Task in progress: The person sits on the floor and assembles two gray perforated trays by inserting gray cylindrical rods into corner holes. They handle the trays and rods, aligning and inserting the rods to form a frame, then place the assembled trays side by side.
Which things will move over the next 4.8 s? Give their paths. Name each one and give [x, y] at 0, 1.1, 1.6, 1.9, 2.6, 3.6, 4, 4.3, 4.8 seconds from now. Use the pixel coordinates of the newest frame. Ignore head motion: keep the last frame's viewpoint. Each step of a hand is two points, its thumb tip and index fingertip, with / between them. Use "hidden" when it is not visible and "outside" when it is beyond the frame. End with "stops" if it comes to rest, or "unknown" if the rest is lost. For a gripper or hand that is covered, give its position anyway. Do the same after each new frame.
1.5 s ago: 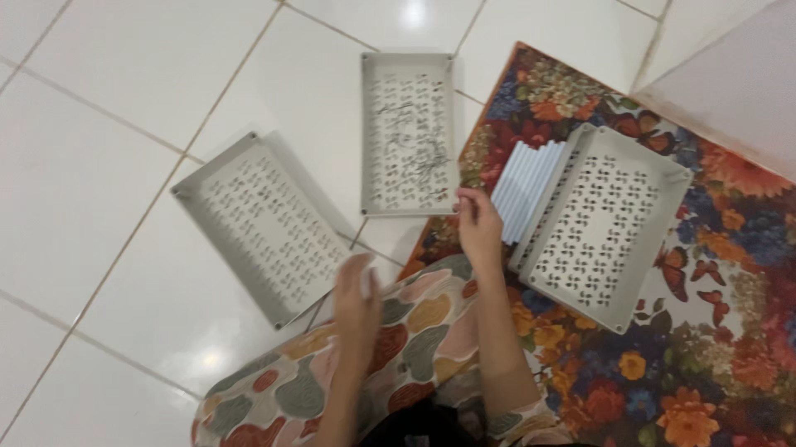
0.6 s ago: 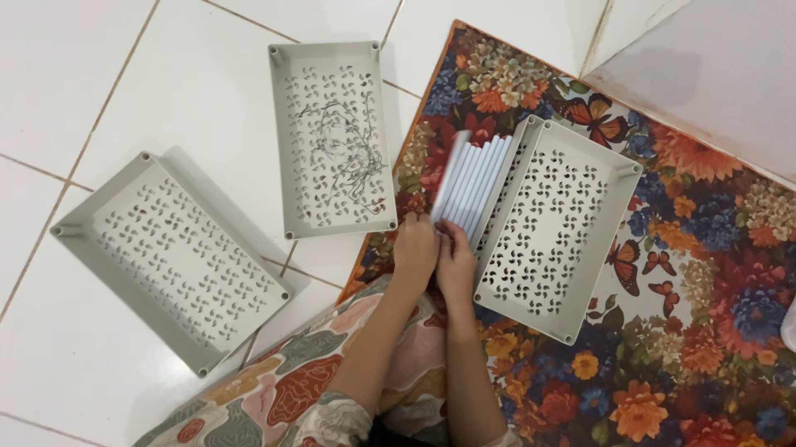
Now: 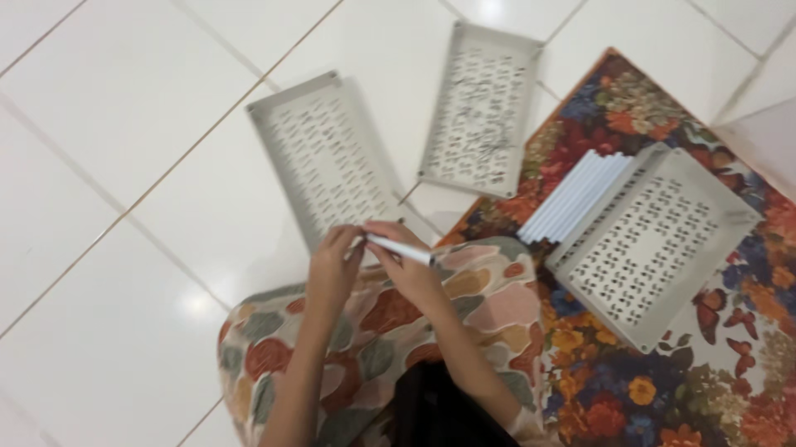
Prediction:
plain gray perforated tray: [326, 168] [337, 162] [337, 163] [336, 163] [351, 165] [326, 160] stops
pale blue-gray rod: [399, 248] [314, 247] [310, 252] [315, 253] [325, 251] [298, 263] stops
pale blue-gray rod: hidden hidden hidden hidden hidden [556, 182] [589, 188] [443, 192] [415, 206]
left hand: [364, 244]/[363, 231] [331, 256]/[328, 244] [331, 257]/[327, 241] [337, 255]/[329, 242] [344, 257]/[334, 250] [516, 227]/[511, 224] [515, 221]/[516, 209] [421, 223]/[416, 204] [408, 220]/[402, 210]
right hand: [370, 246]/[369, 227] [319, 257]/[324, 241] [316, 255]/[311, 245] [325, 251]/[322, 247] [331, 256]/[324, 243] [536, 229]/[536, 217] [541, 209]/[543, 197] [435, 205]/[436, 195] [411, 213]/[409, 205]

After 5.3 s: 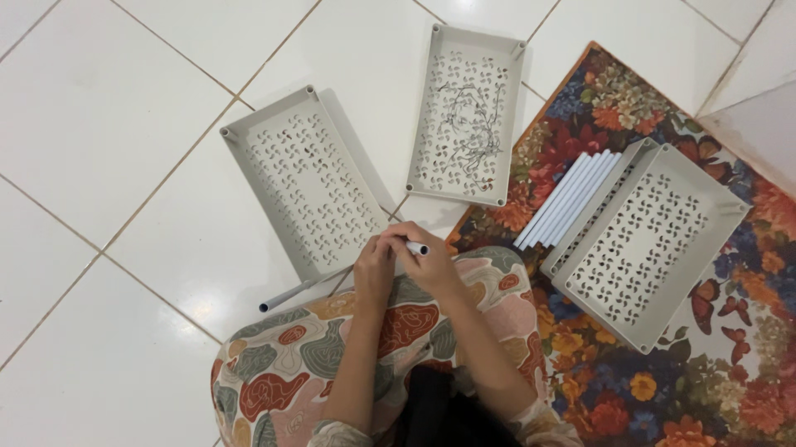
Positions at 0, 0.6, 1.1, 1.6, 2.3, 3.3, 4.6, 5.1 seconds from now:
plain gray perforated tray: [306, 185] [311, 193] [306, 206] [277, 200] [264, 198] [330, 187] [320, 183] [320, 183]
pale blue-gray rod: [286, 296] [286, 296] [286, 296] [151, 288] [80, 192] [304, 52] stops
pale blue-gray rod: [410, 246] [409, 249] [399, 244] [293, 285] [183, 287] [212, 103] stops
pale blue-gray rod: hidden hidden hidden hidden hidden hidden [598, 178] [369, 240]
left hand: [394, 246]/[391, 240] [393, 250]/[391, 239] [396, 258]/[391, 251] [306, 289]/[312, 285] [224, 288]/[197, 287] [330, 273]/[317, 259] [534, 228]/[528, 222] [353, 262]/[347, 248]
right hand: [392, 241]/[390, 233] [394, 237]/[396, 238] [383, 242]/[383, 245] [353, 260]/[331, 251] [329, 235]/[297, 224] [382, 263]/[368, 253] [546, 227]/[552, 217] [365, 246]/[357, 229]

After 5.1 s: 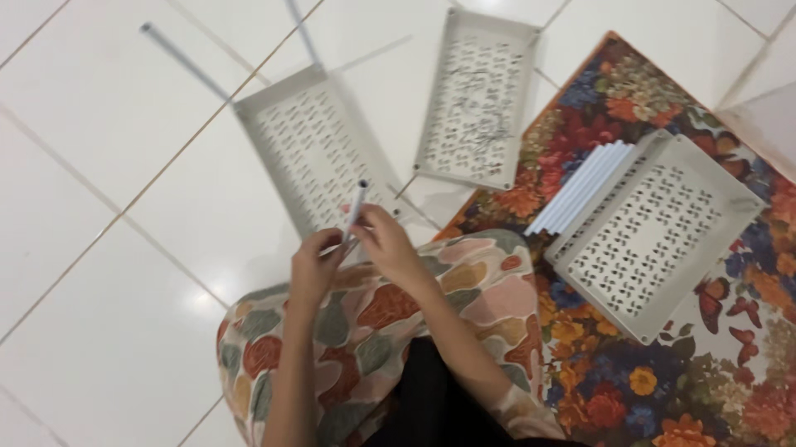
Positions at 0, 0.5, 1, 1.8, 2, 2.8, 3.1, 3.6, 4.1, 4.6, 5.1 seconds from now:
plain gray perforated tray: [316, 155] [316, 155] [313, 164] [323, 168] [323, 171] [316, 155] [316, 155] [316, 155] [316, 155] [309, 156] [309, 159]
pale blue-gray rod: [353, 217] [286, 240] [296, 269] [296, 268] [296, 267] [287, 252] stops
pale blue-gray rod: hidden hidden hidden hidden hidden [562, 186] [560, 184] [529, 178] [416, 189] [403, 212] [403, 215]
left hand: [343, 244]/[339, 230] [315, 261]/[311, 247] [321, 265]/[313, 258] [321, 262]/[318, 254] [323, 270]/[313, 256] [515, 226]/[513, 222] [512, 230]/[509, 228] [469, 219]/[468, 204] [388, 223]/[382, 209] stops
right hand: [354, 226]/[347, 209] [305, 246]/[301, 239] [318, 269]/[310, 257] [315, 264]/[302, 254] [315, 266]/[303, 250] [555, 232]/[556, 218] [546, 230]/[546, 216] [485, 200]/[496, 181] [398, 199]/[397, 191] [392, 213]/[389, 208] [394, 214]/[389, 212]

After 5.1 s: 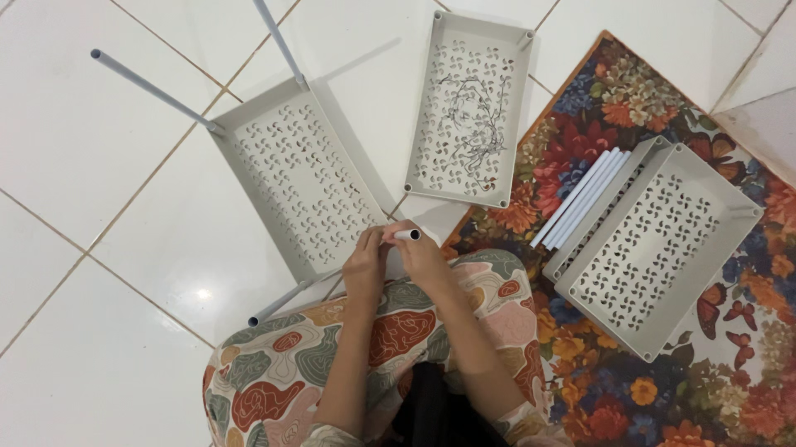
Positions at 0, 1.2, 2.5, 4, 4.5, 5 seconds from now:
plain gray perforated tray: [300, 180] [297, 176] [320, 327] stops
gray perforated tray with black scribbles: [469, 109] [469, 109] [472, 108] [259, 186] [261, 186] [264, 175]
pale blue-gray rod: [404, 235] [404, 252] [371, 246] hidden hidden hidden
left hand: [387, 242]/[381, 233] [394, 246]/[393, 241] [414, 179]/[406, 170] [253, 330]/[236, 307] [259, 328]/[242, 304] [264, 307]/[262, 280]
right hand: [395, 237]/[389, 234] [386, 234]/[389, 246] [494, 187]/[515, 173] [409, 228]/[401, 198] [413, 221]/[404, 192] [381, 239]/[385, 200]

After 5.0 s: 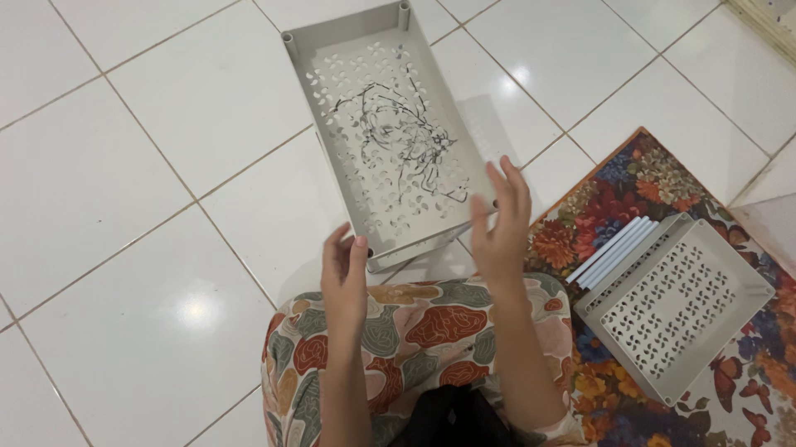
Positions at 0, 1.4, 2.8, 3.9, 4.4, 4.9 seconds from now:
plain gray perforated tray: [408, 256] [389, 274] hidden hidden hidden hidden
gray perforated tray with black scribbles: [391, 134] [400, 154] [411, 157] [335, 162] [329, 175] [334, 163]
left hand: [358, 240]/[351, 225] [319, 242]/[315, 229] [410, 288]/[413, 278] [431, 284]/[432, 258] [428, 322]/[432, 301] [442, 288]/[437, 283]
right hand: [474, 197]/[484, 168] [472, 267]/[456, 252] [444, 261]/[432, 258] [454, 250]/[445, 244] [444, 278]/[450, 269] [437, 265]/[446, 262]

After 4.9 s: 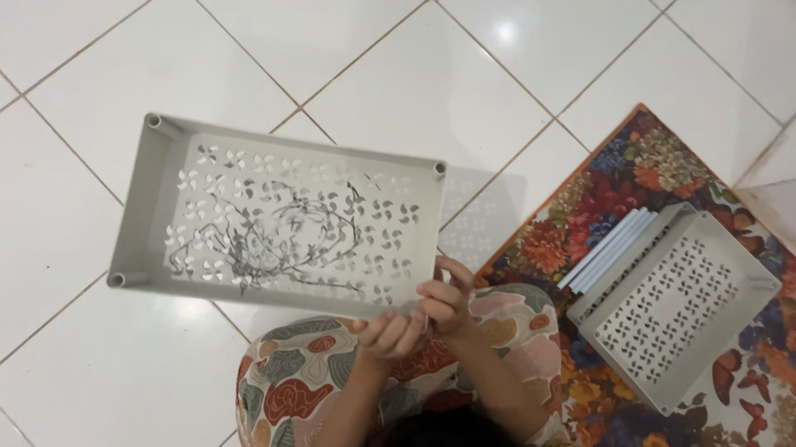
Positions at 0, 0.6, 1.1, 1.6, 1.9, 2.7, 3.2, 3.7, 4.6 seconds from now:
plain gray perforated tray: hidden [375, 319] hidden hidden hidden hidden [340, 348] hidden hidden
gray perforated tray with black scribbles: [280, 220] [314, 195] [304, 208] [303, 203] [309, 206] [328, 219] [333, 206] [365, 189] [374, 200]
left hand: [426, 322]/[419, 322] [323, 322]/[323, 316] [416, 329]/[381, 315] [401, 329]/[391, 326] [397, 336]/[397, 309] [429, 339]/[418, 319] [295, 345]/[283, 326] [380, 333]/[391, 312] [406, 349]/[404, 341]
right hand: [415, 307]/[425, 303] [448, 293]/[424, 292] [406, 330]/[388, 323] [421, 314]/[400, 309] [406, 309]/[408, 307] [408, 316]/[429, 317] [388, 367]/[377, 351] [424, 311]/[412, 311] [418, 354]/[416, 335]

